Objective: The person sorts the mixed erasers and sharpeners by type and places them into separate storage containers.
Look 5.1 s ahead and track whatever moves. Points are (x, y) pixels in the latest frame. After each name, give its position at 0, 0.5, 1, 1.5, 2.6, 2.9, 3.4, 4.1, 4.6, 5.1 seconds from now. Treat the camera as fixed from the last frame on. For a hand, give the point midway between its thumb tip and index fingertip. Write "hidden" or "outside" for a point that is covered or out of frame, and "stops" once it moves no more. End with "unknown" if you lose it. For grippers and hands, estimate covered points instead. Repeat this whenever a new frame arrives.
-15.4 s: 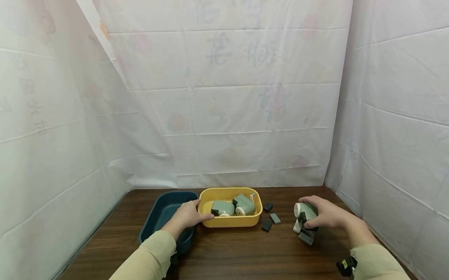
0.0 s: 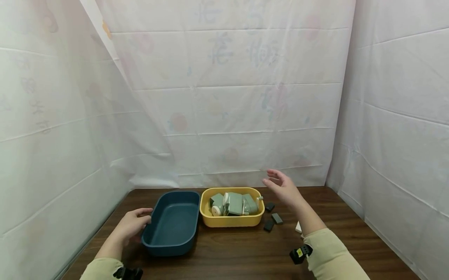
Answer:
right hand: (259, 176) (264, 183) (268, 195) (271, 208) (269, 220) (269, 220) (270, 219) (270, 218) (271, 215) (272, 210)

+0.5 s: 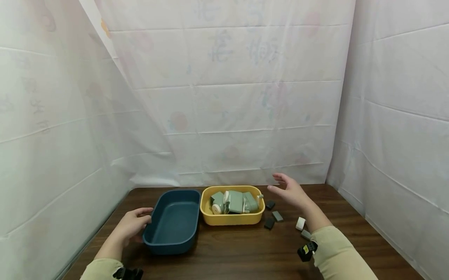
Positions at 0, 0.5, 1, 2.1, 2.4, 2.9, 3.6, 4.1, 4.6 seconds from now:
right hand: (265, 181) (268, 193) (271, 207) (269, 218) (270, 218) (270, 217) (270, 216) (272, 214) (273, 208)

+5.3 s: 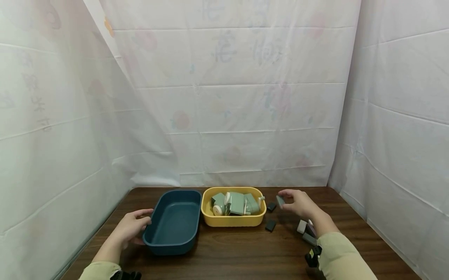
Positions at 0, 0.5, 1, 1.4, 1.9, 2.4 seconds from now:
gray rectangular eraser: (281, 201) (280, 196) (275, 191) (268, 190) (259, 189) (249, 188)
right hand: (274, 201) (274, 195) (268, 191) (262, 190) (252, 189) (242, 188)

